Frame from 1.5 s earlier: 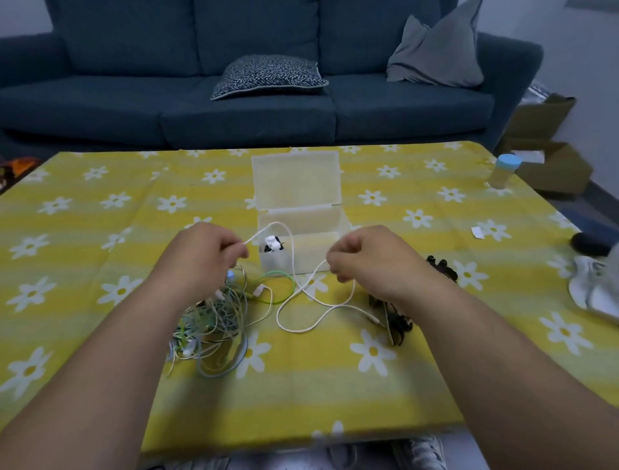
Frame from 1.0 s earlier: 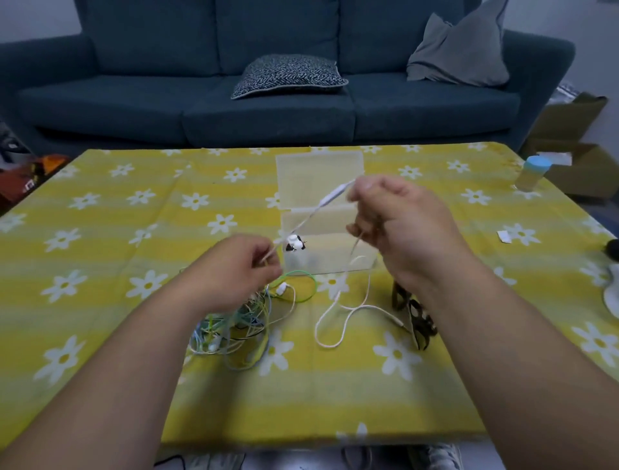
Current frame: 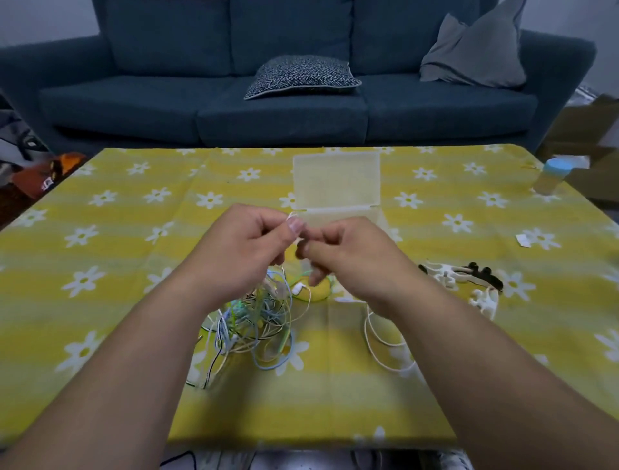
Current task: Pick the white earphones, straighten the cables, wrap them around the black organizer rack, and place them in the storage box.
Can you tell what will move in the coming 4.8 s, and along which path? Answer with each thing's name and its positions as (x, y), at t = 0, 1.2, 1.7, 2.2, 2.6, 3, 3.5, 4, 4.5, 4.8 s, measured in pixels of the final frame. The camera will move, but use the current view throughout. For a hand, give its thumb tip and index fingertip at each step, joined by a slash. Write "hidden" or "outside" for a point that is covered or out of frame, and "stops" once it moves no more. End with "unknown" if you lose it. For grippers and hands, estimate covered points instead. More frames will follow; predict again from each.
white earphones: (372, 315) (420, 300) (405, 318) (391, 325) (379, 319) (377, 317) (381, 309) stops
black cable organizer rack: (452, 317) (452, 317) (452, 317) (450, 276) (387, 276) (377, 278) (348, 255) (350, 231) (352, 239) (345, 249)
tangled bundle of colored earphone cables: (250, 320) (268, 324) (237, 300) stops
left hand: (304, 219)/(315, 238) (319, 230)/(297, 259) (326, 311)/(334, 321) (338, 310)/(340, 309) (381, 253)/(381, 272) (377, 269)/(389, 277) (354, 241)/(360, 246) (341, 229)/(352, 216) (339, 241)/(348, 222) (341, 252)/(349, 233)
right hand: (298, 249)/(296, 259) (466, 286)/(479, 291) (478, 298)/(494, 300) (454, 296)/(467, 294) (377, 279)/(365, 260) (377, 286)/(354, 270) (392, 247)/(372, 225) (376, 250)/(369, 251) (375, 244)/(371, 247) (372, 253)/(367, 255)

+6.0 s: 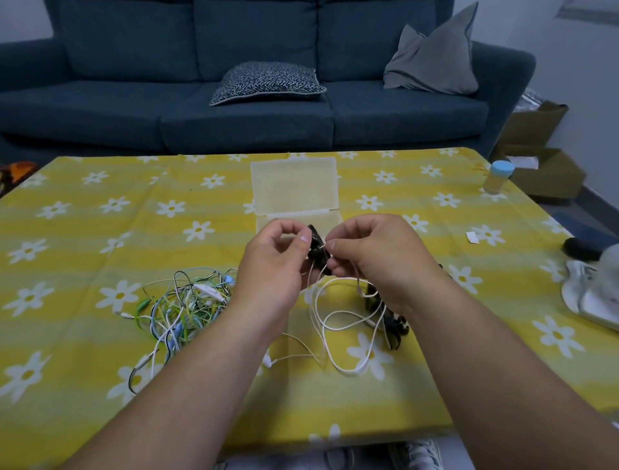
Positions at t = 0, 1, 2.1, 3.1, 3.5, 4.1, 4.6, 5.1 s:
white earphones: (327, 310) (333, 299) (341, 281) (315, 296) (313, 291) (317, 289) (299, 277) (285, 271)
black cable organizer rack: (317, 252) (327, 263) (300, 296) (294, 269) (307, 262) (313, 258) (286, 240) (278, 236)
left hand: (308, 231)/(313, 236) (320, 266)/(330, 243) (303, 280)/(320, 279) (296, 254)/(308, 241) (300, 263)/(308, 235) (302, 261)/(318, 236) (275, 240)/(285, 219) (267, 235)/(270, 214)
right hand: (329, 248)/(327, 248) (359, 222)/(363, 210) (454, 201)/(463, 187) (297, 255)/(292, 243) (312, 239)/(304, 238) (327, 234)/(322, 233) (297, 259)/(291, 273) (281, 275)/(270, 296)

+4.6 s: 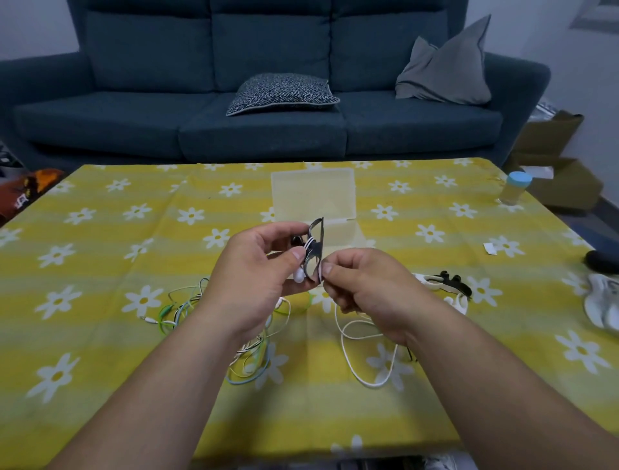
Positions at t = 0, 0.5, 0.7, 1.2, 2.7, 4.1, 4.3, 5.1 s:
white earphones: (324, 286) (310, 280) (321, 270) (348, 289) (345, 306) (321, 277) (335, 297) (313, 272)
black cable organizer rack: (311, 250) (303, 246) (312, 252) (347, 273) (337, 291) (316, 266) (333, 284) (307, 249)
left hand: (301, 250)/(311, 230) (293, 244)/(295, 224) (305, 255)/(308, 232) (333, 275)/(347, 255) (321, 293)/(339, 276) (308, 273)/(319, 253) (321, 289)/(336, 271) (301, 258)/(306, 240)
right hand: (321, 268)/(316, 283) (307, 284)/(297, 304) (315, 261)/(314, 280) (371, 223)/(368, 243) (341, 246)/(352, 252) (327, 266)/(328, 285) (347, 240)/(355, 256) (327, 287)/(323, 311)

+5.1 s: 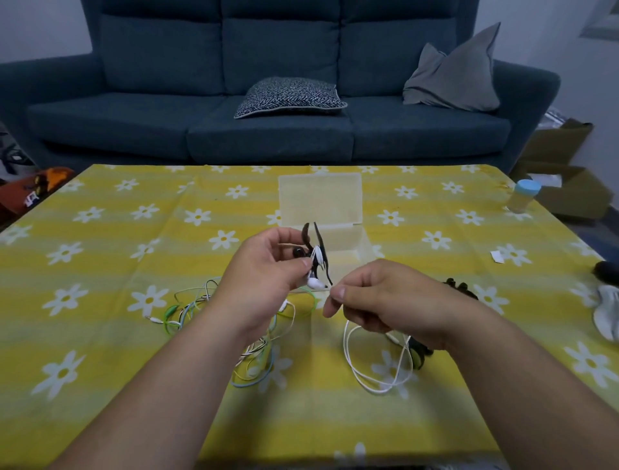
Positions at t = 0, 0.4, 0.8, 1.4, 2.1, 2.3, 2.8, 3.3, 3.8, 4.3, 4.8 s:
white earphones: (319, 276) (333, 288) (353, 298) (320, 269) (331, 276) (333, 283) (357, 290) (319, 273) (354, 297) (319, 261) (313, 263)
black cable organizer rack: (314, 254) (327, 278) (350, 293) (316, 252) (329, 268) (332, 275) (356, 281) (315, 260) (353, 290) (316, 251) (311, 253)
left hand: (308, 262)/(313, 244) (313, 285)/(329, 271) (335, 302)/(349, 284) (307, 259)/(312, 240) (319, 273)/(331, 257) (321, 281)/(336, 269) (341, 290)/(353, 269) (308, 269)/(315, 253) (341, 300)/(352, 278) (311, 256)/(314, 240) (306, 261)/(312, 244)
right hand: (334, 292)/(329, 316) (351, 267)/(342, 272) (375, 233)/(365, 235) (335, 287)/(330, 307) (332, 275)/(329, 297) (344, 269)/(345, 292) (353, 260)/(361, 282) (329, 280)/(331, 309) (367, 235)/(365, 256) (337, 287)/(339, 315) (343, 292)/(355, 320)

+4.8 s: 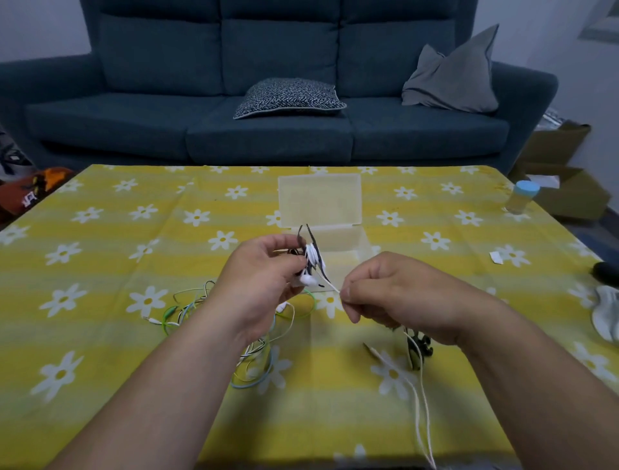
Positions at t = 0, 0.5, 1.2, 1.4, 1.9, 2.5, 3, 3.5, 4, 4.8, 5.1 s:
white earphones: (313, 264) (346, 298) (314, 260) (317, 266) (333, 285) (361, 294) (305, 244) (326, 269) (362, 290) (314, 257) (329, 270)
black cable organizer rack: (310, 254) (343, 293) (312, 250) (313, 257) (330, 279) (360, 290) (300, 236) (322, 259) (359, 288) (311, 250) (323, 261)
left hand: (305, 262)/(312, 245) (328, 300)/(343, 283) (309, 257)/(313, 243) (309, 265)/(314, 250) (322, 287)/(331, 272) (350, 300)/(361, 277) (295, 245)/(297, 225) (314, 269)/(323, 251) (352, 298)/(358, 274) (307, 259)/(311, 244) (319, 276)/(324, 258)
right hand: (343, 293)/(355, 321) (371, 225)/(370, 253) (334, 285)/(334, 309) (334, 281)/(335, 307) (346, 256)/(343, 277) (355, 248)/(371, 268) (328, 298)/(327, 313) (316, 290)/(318, 327) (369, 229)/(375, 260) (338, 277)/(343, 306) (328, 274)/(331, 303)

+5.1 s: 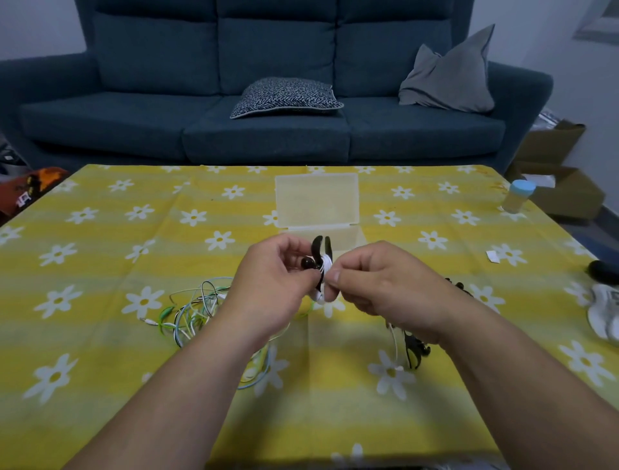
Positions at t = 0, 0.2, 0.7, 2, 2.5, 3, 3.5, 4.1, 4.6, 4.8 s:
white earphones: (326, 269) (335, 283) (353, 282) (347, 294) (346, 301) (337, 268) (306, 259) (336, 286) (337, 283) (336, 279)
black cable organizer rack: (320, 261) (331, 279) (351, 278) (345, 291) (344, 297) (334, 262) (303, 254) (332, 278) (332, 271) (331, 269)
left hand: (316, 275)/(321, 257) (322, 289)/(335, 271) (341, 288)/(348, 265) (331, 300)/(344, 281) (330, 305)/(341, 287) (330, 273)/(332, 251) (296, 262)/(309, 248) (322, 283)/(348, 268) (337, 284)/(345, 268) (339, 285)/(342, 262)
right hand: (325, 273)/(328, 303) (358, 240)/(355, 261) (352, 259)/(362, 277) (360, 234)/(362, 254) (357, 235)/(356, 254) (338, 283)/(345, 307) (336, 287)/(328, 308) (346, 264)/(351, 263) (346, 254)/(347, 261) (353, 251)/(347, 258)

